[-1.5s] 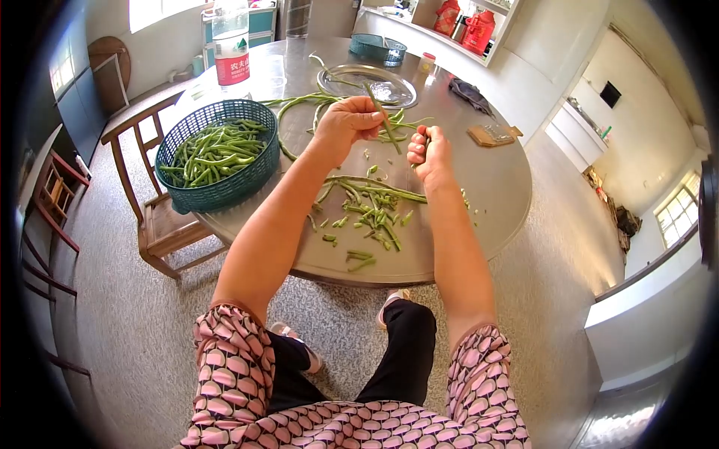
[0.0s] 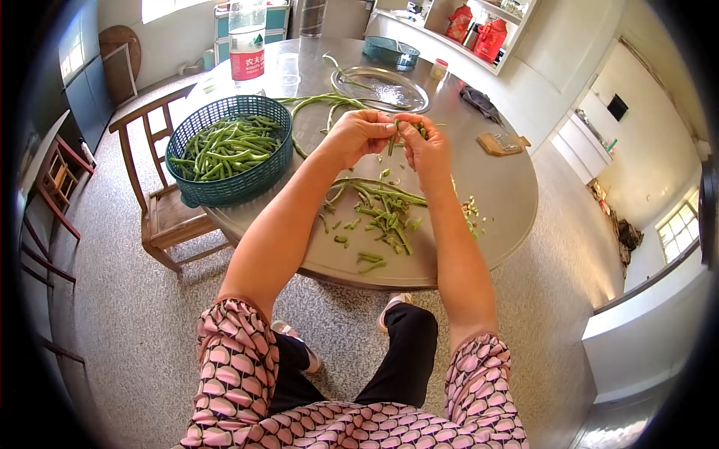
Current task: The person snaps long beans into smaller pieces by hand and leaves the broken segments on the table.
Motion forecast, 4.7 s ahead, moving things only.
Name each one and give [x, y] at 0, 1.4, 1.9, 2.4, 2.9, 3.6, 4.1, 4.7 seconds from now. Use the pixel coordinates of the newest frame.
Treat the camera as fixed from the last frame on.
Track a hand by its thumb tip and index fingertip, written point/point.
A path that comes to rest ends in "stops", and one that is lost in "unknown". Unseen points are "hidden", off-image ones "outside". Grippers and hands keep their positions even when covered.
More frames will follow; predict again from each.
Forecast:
long green bean: [397, 131] [394, 136] [386, 128] [276, 95] hidden hidden hidden hidden
long green bean: hidden hidden hidden hidden [363, 127] [406, 110] [413, 112] [375, 111]
left hand: [392, 125]/[392, 126] [348, 102]/[352, 105] [382, 116]/[377, 115] [381, 128]/[371, 106] [332, 102]/[332, 103] [365, 90]/[384, 102] [397, 144]/[397, 142] [366, 101]/[370, 99]
right hand: [402, 123]/[400, 120] [385, 138]/[385, 134] [387, 135]/[378, 138] [265, 62]/[265, 68] [382, 134]/[386, 129] [411, 112]/[406, 110] [419, 112]/[412, 111] [393, 118]/[378, 133]

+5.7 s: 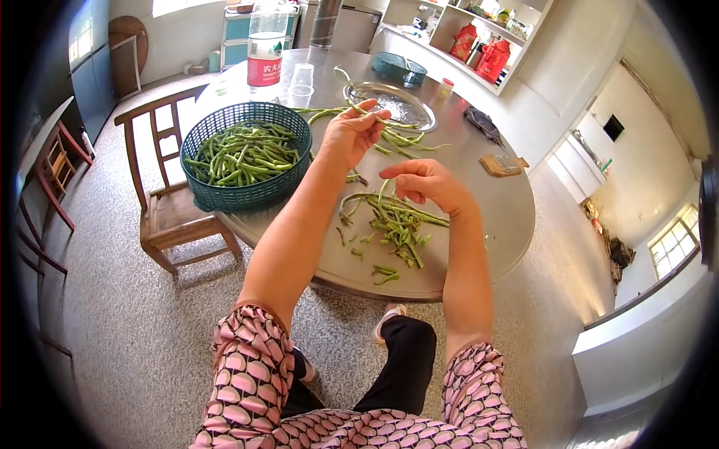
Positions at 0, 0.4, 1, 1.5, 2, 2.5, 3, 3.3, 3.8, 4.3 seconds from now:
long green bean: [376, 118] [394, 136] [394, 134] [399, 145] [400, 143] [409, 158] [405, 151] stops
left hand: [371, 113]/[374, 104] [397, 143]/[399, 134] [391, 124]/[391, 121] [402, 144]/[402, 138] [402, 129]/[400, 131] [404, 154]/[406, 144] [400, 143]/[400, 133] [398, 145]/[402, 136] [401, 150]/[398, 145] [402, 150]/[402, 151]
right hand: [401, 177]/[389, 176] [415, 144]/[394, 156] [439, 148]/[427, 151] [408, 160]/[398, 162] [447, 157]/[443, 156] [415, 155]/[406, 154] [412, 157]/[406, 162] [423, 150]/[419, 147] [415, 146]/[412, 144] [413, 149]/[410, 148]

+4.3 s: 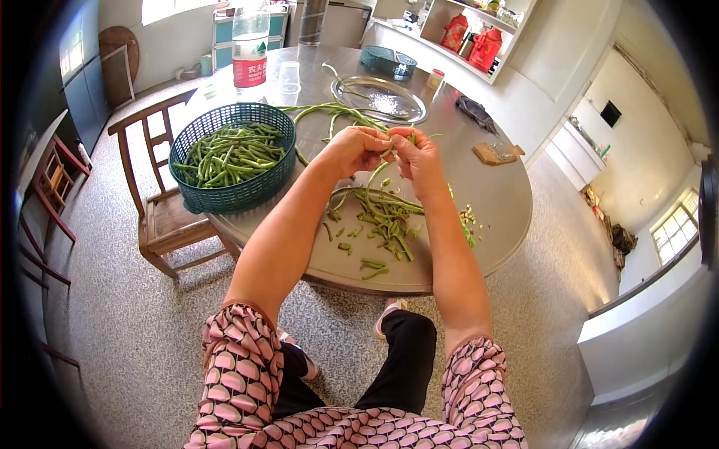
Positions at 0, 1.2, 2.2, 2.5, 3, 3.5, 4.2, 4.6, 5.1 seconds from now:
thin long green bean: [374, 174] [374, 174] hidden hidden hidden [365, 169] [429, 151] [382, 152] [370, 120]
left hand: [387, 142]/[387, 142] [384, 133]/[383, 131] [378, 141]/[383, 141] [374, 145]/[379, 144] [387, 149]/[382, 145] [371, 134]/[372, 131] [395, 132]/[398, 138] [382, 122]/[386, 125] [363, 109]/[367, 112]
right hand: [397, 140]/[395, 139] [396, 132]/[389, 144] [206, 190]/[205, 136] [240, 165]/[229, 141] [239, 131]/[230, 102] [375, 170]/[382, 166] [440, 138]/[436, 140] [392, 169]/[391, 167] [414, 157]/[416, 148]

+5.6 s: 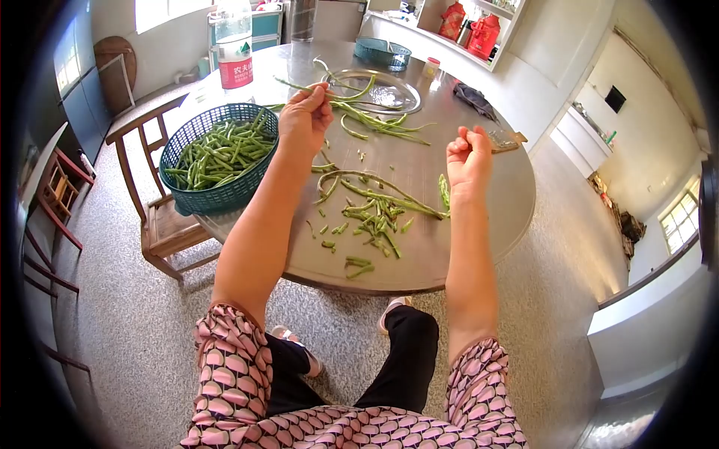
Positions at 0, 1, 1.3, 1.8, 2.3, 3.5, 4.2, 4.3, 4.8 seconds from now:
thin long green bean: [328, 93] [371, 135] [373, 122] [370, 125] [384, 127] [383, 137] [388, 128] [386, 126] [392, 135]
left hand: [321, 88]/[326, 86] [373, 123]/[378, 117] [361, 109]/[367, 117] [380, 135]/[382, 136] [374, 116]/[376, 124] [384, 136]/[385, 127] [384, 128]/[382, 127] [381, 125]/[378, 126] [380, 129]/[384, 132]
right hand: [470, 132]/[477, 127] [379, 160]/[371, 168] [419, 137]/[410, 143] [394, 150]/[384, 150] [413, 141]/[408, 153] [395, 139]/[388, 147] [426, 138]/[420, 143] [430, 135]/[423, 137] [404, 134]/[403, 140]

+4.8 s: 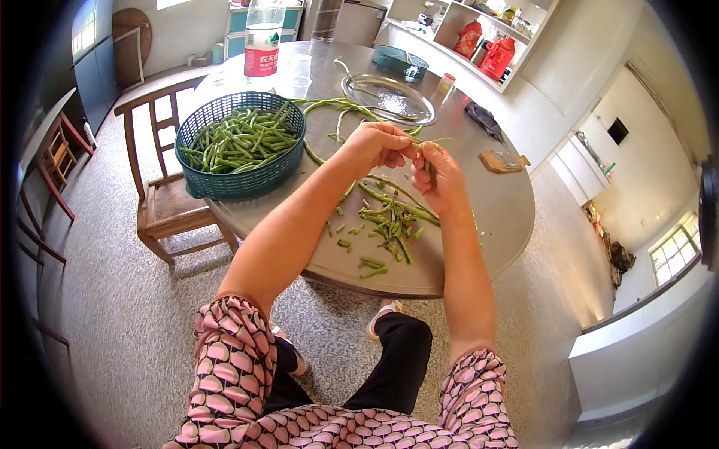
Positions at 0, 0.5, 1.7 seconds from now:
thin long green bean: [417, 146] [423, 148] [449, 147]
left hand: [406, 138]/[409, 142] [407, 148]/[405, 152] [400, 189]/[389, 183]
right hand: [428, 146]/[426, 151] [423, 147]/[423, 154] [437, 150]/[439, 142]

